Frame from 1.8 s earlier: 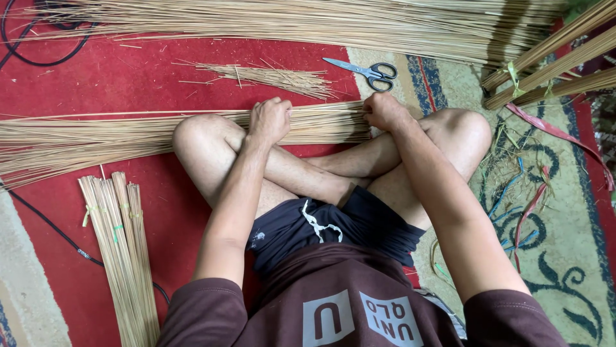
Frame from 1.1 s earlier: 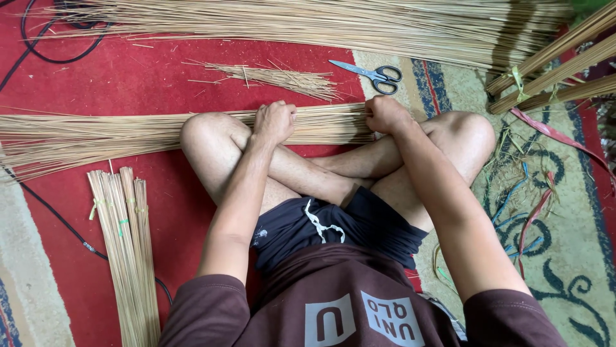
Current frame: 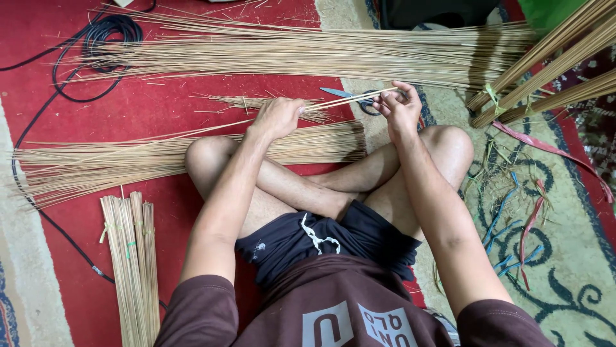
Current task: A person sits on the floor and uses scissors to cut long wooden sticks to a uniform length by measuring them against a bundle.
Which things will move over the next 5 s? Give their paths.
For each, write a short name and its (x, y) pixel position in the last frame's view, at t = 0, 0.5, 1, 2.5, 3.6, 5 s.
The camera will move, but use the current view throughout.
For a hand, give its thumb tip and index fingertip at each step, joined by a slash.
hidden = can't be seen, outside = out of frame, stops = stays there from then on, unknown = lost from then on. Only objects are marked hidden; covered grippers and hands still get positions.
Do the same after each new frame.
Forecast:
pair of long thin sticks: (252, 120) (251, 126) (250, 127) (209, 115) (208, 125) hidden
left hand: (297, 112)/(301, 114) (298, 116)/(301, 119) (296, 118)/(300, 119) (318, 123)/(314, 122) (262, 125)/(264, 127) (267, 137)/(273, 141)
right hand: (386, 93)/(396, 82) (386, 90)/(393, 81) (387, 91)/(391, 84) (338, 124)/(334, 123) (347, 122)/(346, 119) (359, 129)/(354, 125)

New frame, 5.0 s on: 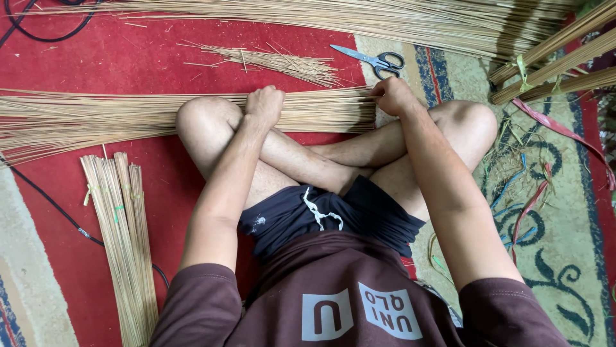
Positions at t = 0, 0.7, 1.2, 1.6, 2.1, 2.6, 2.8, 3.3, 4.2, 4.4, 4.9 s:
pair of long thin sticks: hidden hidden hidden (278, 104) (239, 90) (233, 110) (234, 108) (232, 111) (235, 100) (234, 92) (268, 95)
left hand: (273, 102)/(279, 106) (275, 109)/(275, 104) (278, 113)/(276, 105) (287, 103)/(283, 101) (299, 84)/(293, 91) (311, 88)/(309, 97) (310, 93)/(311, 97) (313, 96)/(315, 104) (331, 100)/(332, 104) (338, 98)/(336, 99) (339, 101)/(340, 104)
right hand: (376, 102)/(371, 97) (372, 111)/(370, 106) (369, 113)/(369, 110) (368, 96)/(367, 90) (397, 69)/(403, 63) (418, 60)/(424, 52) (414, 64)/(419, 57) (411, 63)/(420, 56) (366, 97)/(364, 90) (369, 100)/(370, 101) (364, 111)/(367, 109)

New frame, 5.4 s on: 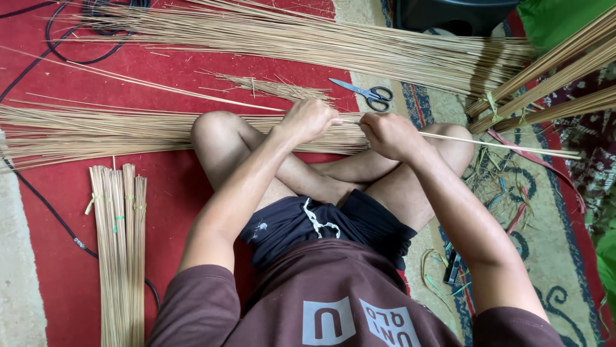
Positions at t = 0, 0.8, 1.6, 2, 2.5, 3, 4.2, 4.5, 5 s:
black-handled scissors: (367, 93) (367, 93) (367, 93) (367, 93) (367, 93) (367, 93) (314, 70) stops
pair of long thin sticks: (332, 120) (376, 143) (383, 146) (367, 155) (362, 148) (350, 157) (343, 149) stops
left hand: (333, 121)/(332, 124) (325, 127)/(325, 127) (301, 114)/(300, 114) (329, 127)/(323, 128) (279, 87)/(279, 77) (275, 94)/(283, 86) (305, 96)/(315, 96) stops
right hand: (363, 130)/(366, 128) (362, 141)/(363, 144) (375, 145)/(375, 155) (341, 135)/(338, 145) (344, 133)/(341, 140) (358, 104)/(360, 100) (319, 80)/(344, 75) (317, 80)/(343, 72) (315, 80)/(341, 71)

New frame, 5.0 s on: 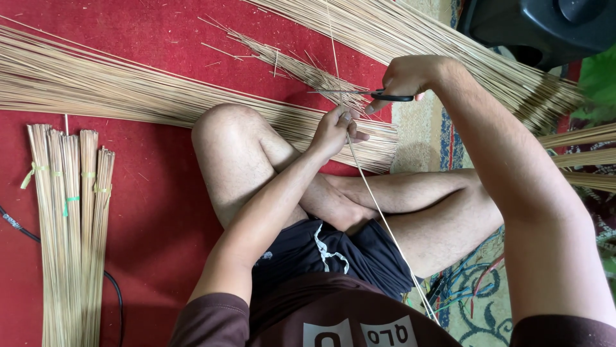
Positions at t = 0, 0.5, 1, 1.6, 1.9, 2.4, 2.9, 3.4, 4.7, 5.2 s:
black-handled scissors: (366, 93) (367, 96) (366, 102) (369, 104) (371, 104) (399, 84) (407, 103) stops
pair of long thin sticks: (369, 190) (368, 192) (376, 207) (371, 208) (370, 210) (377, 214) (378, 220) (381, 197) (346, 137) (354, 153)
left hand: (349, 113)/(359, 116) (346, 119)/(356, 119) (343, 127)/(353, 123) (348, 125)/(358, 128) (347, 124)/(357, 128) (338, 109)/(349, 111) (316, 91)/(329, 90) (335, 99)/(349, 96) (331, 86)/(349, 82) (351, 150)/(348, 147)
right hand: (369, 111)/(399, 104) (369, 113)/(403, 108) (366, 122)/(403, 110) (367, 124)/(400, 114) (375, 125)/(406, 113) (409, 104)/(416, 99) (379, 118)/(369, 132) (354, 142)/(349, 158) (368, 166)/(360, 178) (374, 172)/(370, 186)

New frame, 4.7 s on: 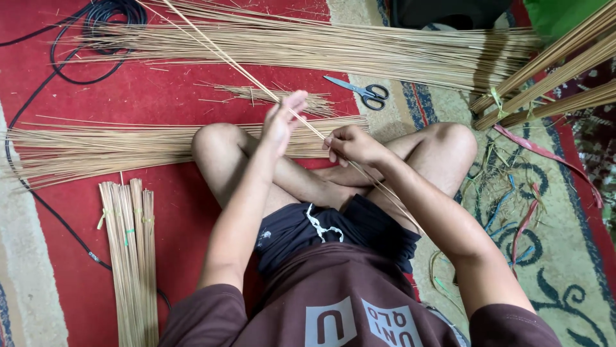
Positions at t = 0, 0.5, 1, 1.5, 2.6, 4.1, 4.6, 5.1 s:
pair of long thin sticks: (308, 125) (319, 135) (266, 117) (227, 117) hidden hidden hidden hidden
left hand: (284, 93)/(301, 89) (320, 136)/(319, 136) (324, 127)/(327, 120) (287, 121)/(287, 117) (295, 141)/(294, 137) (291, 133)/(286, 129) (293, 135)/(287, 129) (272, 116)/(257, 111)
right hand: (330, 140)/(328, 151) (335, 141)/(336, 153) (339, 123)/(344, 127) (382, 114)/(380, 112) (373, 121)/(376, 118) (366, 131)/(367, 128) stops

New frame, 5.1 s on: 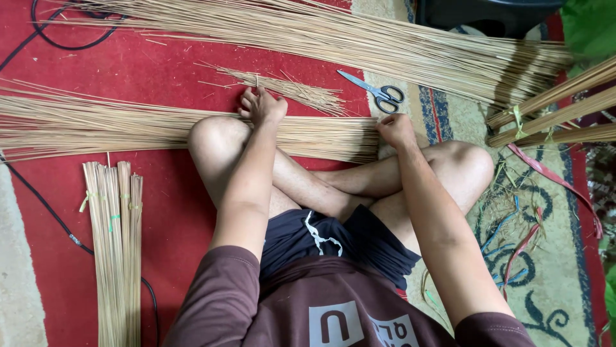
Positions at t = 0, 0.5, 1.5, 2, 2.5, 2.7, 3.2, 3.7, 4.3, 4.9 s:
small pile of short stick offcuts: (291, 90) (291, 90) (297, 101) (291, 93) (290, 96) (286, 96) (284, 93) (274, 93) stops
left hand: (279, 97)/(263, 90) (291, 92)/(278, 86) (284, 111)/(275, 89) (308, 133)/(301, 125) (310, 134)/(302, 129) (303, 135)/(300, 134) (307, 114)/(302, 111) (241, 96)/(220, 97) (196, 118)/(204, 116) (197, 117)/(200, 119)
right hand: (378, 128)/(380, 126) (379, 125)/(384, 124) (337, 110)/(337, 86) (365, 135)/(374, 133) (343, 119)/(348, 92) (339, 123)/(352, 87) (318, 122)/(324, 90) (304, 128)/(305, 96) (290, 125)/(280, 93) (288, 129)/(282, 101)

